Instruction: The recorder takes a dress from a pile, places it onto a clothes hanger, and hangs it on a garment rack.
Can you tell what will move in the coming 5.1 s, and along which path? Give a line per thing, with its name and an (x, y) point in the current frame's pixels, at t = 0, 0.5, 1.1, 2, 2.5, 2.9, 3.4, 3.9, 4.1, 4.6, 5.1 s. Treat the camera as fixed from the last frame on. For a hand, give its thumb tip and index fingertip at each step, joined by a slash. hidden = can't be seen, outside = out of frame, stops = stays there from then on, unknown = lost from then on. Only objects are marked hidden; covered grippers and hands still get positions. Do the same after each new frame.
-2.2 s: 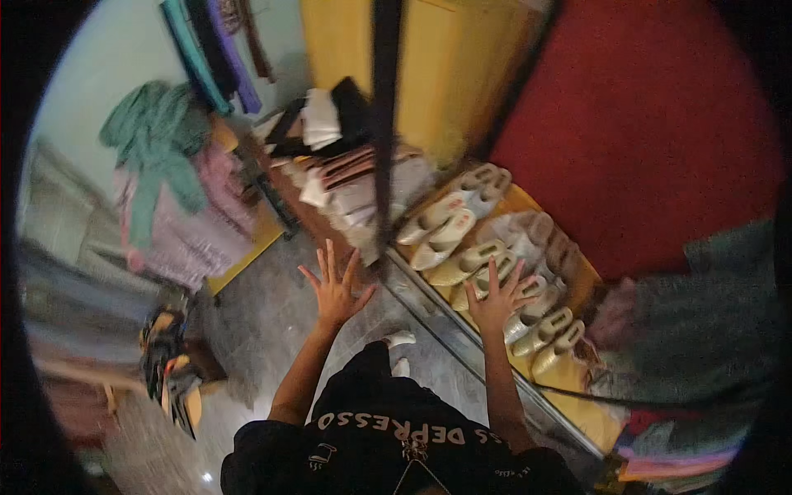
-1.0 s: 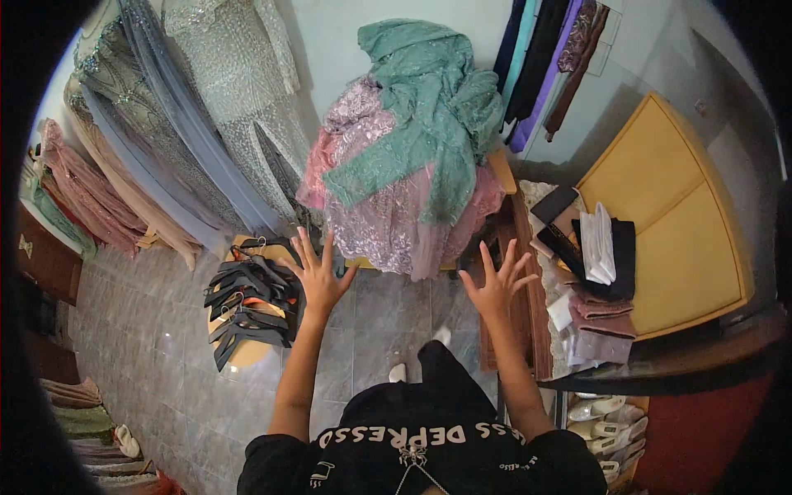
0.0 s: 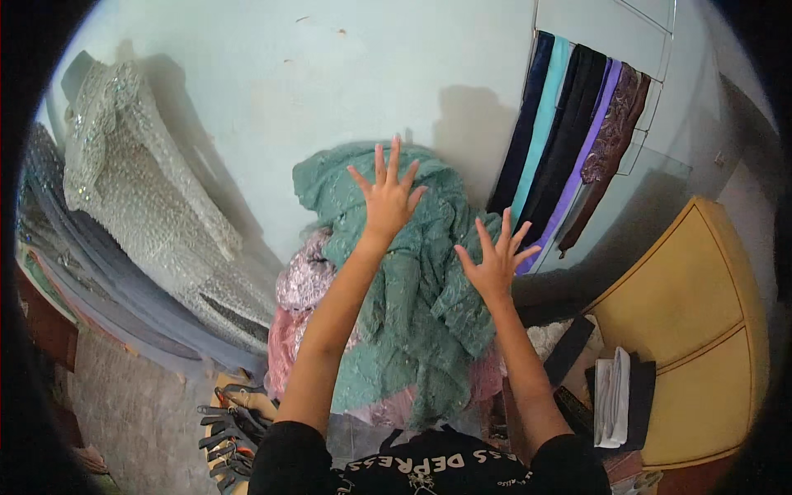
green lace long-sleeved dress: (415, 316) (415, 316) (415, 316) (413, 322) (376, 327) (389, 343) (392, 327) (391, 331) (400, 341) (390, 317) (387, 314)
green embroidered lace garment: (377, 192) (372, 208) (376, 226) (410, 230) (388, 214) (369, 227) (382, 215) (363, 222) (361, 236) (365, 229) (371, 218)
left hand: (420, 188)/(417, 163) (321, 239)/(328, 229) (283, 249)/(283, 241) (344, 214)/(358, 203) (310, 237)/(307, 230) (366, 318)/(380, 306) (338, 248)/(323, 234) (378, 307)/(394, 294) (390, 326)/(406, 312) (304, 255)/(286, 243) (332, 230)/(314, 210)
right hand: (460, 247)/(479, 220) (443, 234)/(453, 212) (450, 285)/(476, 253) (534, 269)/(530, 249) (414, 148)/(402, 136) (435, 180)/(427, 161) unknown

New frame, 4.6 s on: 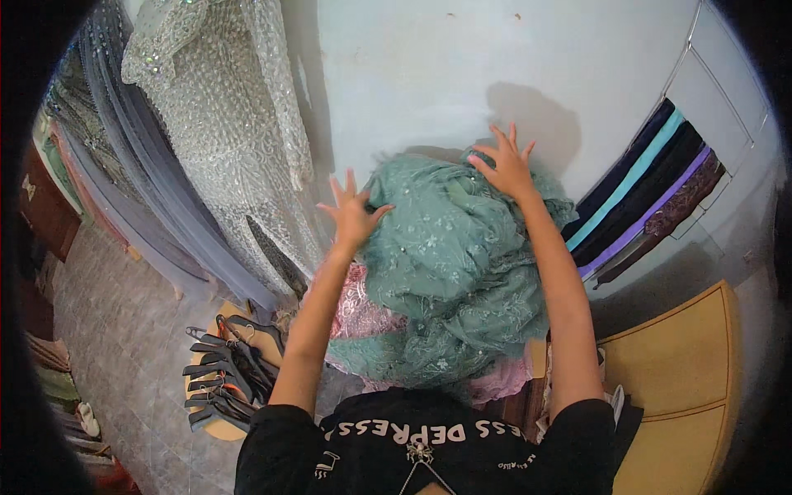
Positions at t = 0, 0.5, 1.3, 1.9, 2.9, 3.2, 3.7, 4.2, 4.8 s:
green lace long-sleeved dress: (452, 297) (460, 294) (462, 279) (466, 293) (497, 346) (488, 335) (484, 342) (492, 359) (478, 436)
green embroidered lace garment: (445, 204) (465, 197) (497, 183) (483, 189) (476, 204) (479, 198) (477, 211) stops
left hand: (386, 210)/(368, 193) (442, 198)/(431, 171) (432, 201)/(438, 175) (417, 190)/(420, 173) (458, 191)/(473, 184) (480, 261)/(505, 243) (441, 347)/(458, 297) (405, 345)/(426, 334) (370, 417)/(362, 417)
right hand: (468, 165)/(477, 150) (478, 190)/(478, 181) (532, 217)/(528, 200) (527, 307)/(513, 303) (604, 355)/(608, 348) (569, 312)/(574, 298) (555, 330)/(563, 331) (591, 388)/(590, 378) (572, 449)/(576, 449)

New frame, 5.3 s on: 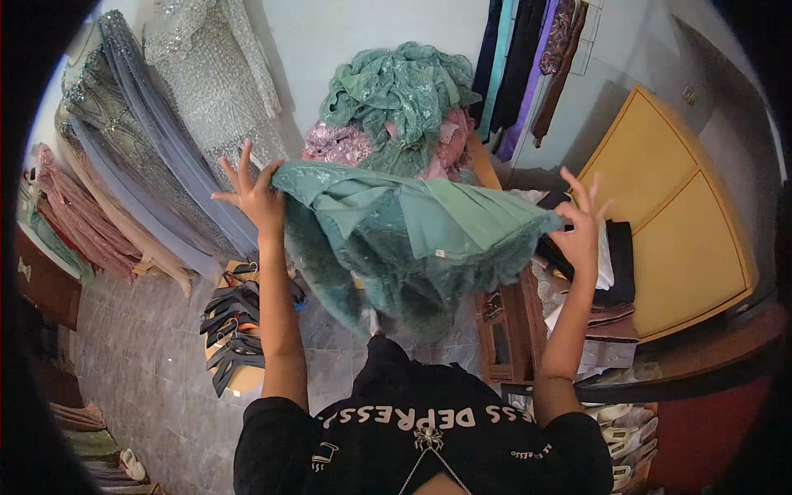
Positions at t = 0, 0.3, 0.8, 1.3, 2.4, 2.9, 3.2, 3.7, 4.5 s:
green lace long-sleeved dress: (408, 235) (410, 249) (407, 221) (391, 137) (387, 118) (389, 121) stops
left hand: (271, 180)/(282, 161) (275, 178)/(286, 157) (263, 153)/(267, 137) (268, 105)/(271, 86) (396, 89)/(401, 59) (398, 76)/(408, 73) (401, 81)/(407, 72) (396, 89)/(407, 81) (397, 88)/(409, 79)
right hand: (552, 221)/(561, 219) (552, 210)/(561, 207) (550, 177)/(553, 161) (531, 104)/(541, 100) (401, 78)/(400, 74) (401, 87)/(403, 83) (404, 88)/(406, 88) (406, 93)/(406, 91) (407, 95)/(407, 94)

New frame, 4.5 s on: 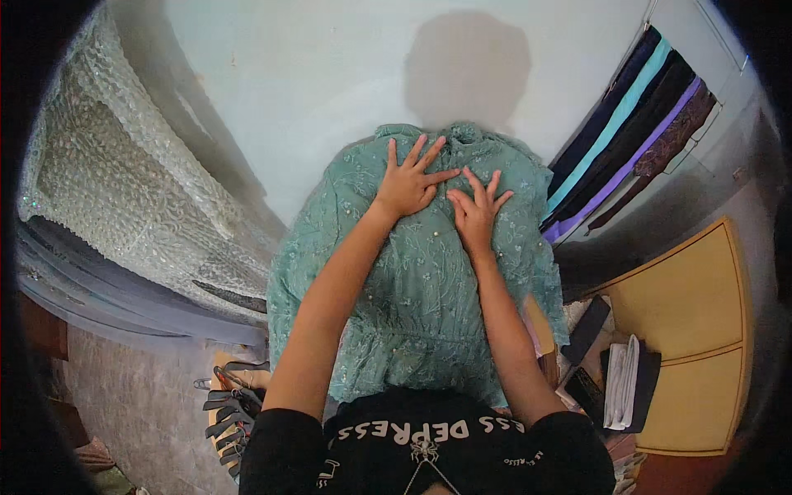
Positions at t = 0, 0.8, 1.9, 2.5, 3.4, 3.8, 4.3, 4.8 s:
right hand: (451, 197)/(450, 194) (451, 203)/(451, 201) (456, 214)/(457, 209) (460, 223)/(460, 220) (453, 226)/(455, 223) (453, 234)/(453, 232) (453, 244)/(453, 241) (451, 254)/(452, 253)

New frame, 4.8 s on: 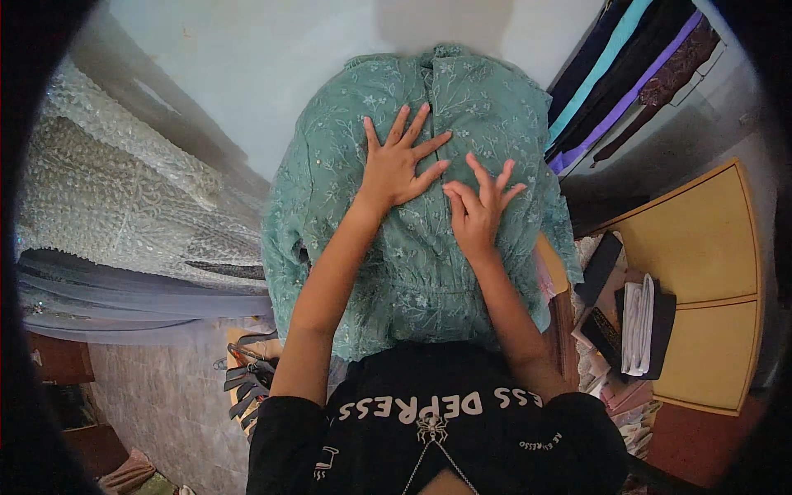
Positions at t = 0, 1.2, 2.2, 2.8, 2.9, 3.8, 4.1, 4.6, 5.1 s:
left hand: (443, 165)/(446, 136) (451, 186)/(448, 137) (452, 201)/(453, 169) (451, 207)/(452, 169) (451, 207)/(452, 169) (452, 211)/(456, 169) (445, 219)/(454, 195) stops
right hand: (447, 190)/(448, 188) (452, 214)/(451, 212) (452, 220)/(451, 219) (454, 227)/(451, 228) unknown

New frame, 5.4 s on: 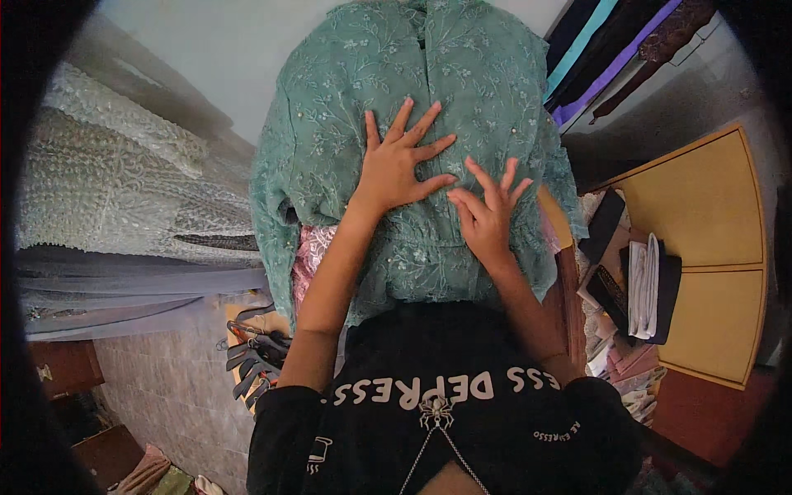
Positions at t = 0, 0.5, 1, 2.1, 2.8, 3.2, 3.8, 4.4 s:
right hand: (455, 199)/(452, 198) (458, 209)/(455, 208) (460, 217)/(458, 215) (464, 235)/(462, 234) (462, 245)/(458, 242) (465, 246)/(470, 223) (414, 251)/(410, 221) (351, 353)/(323, 340)

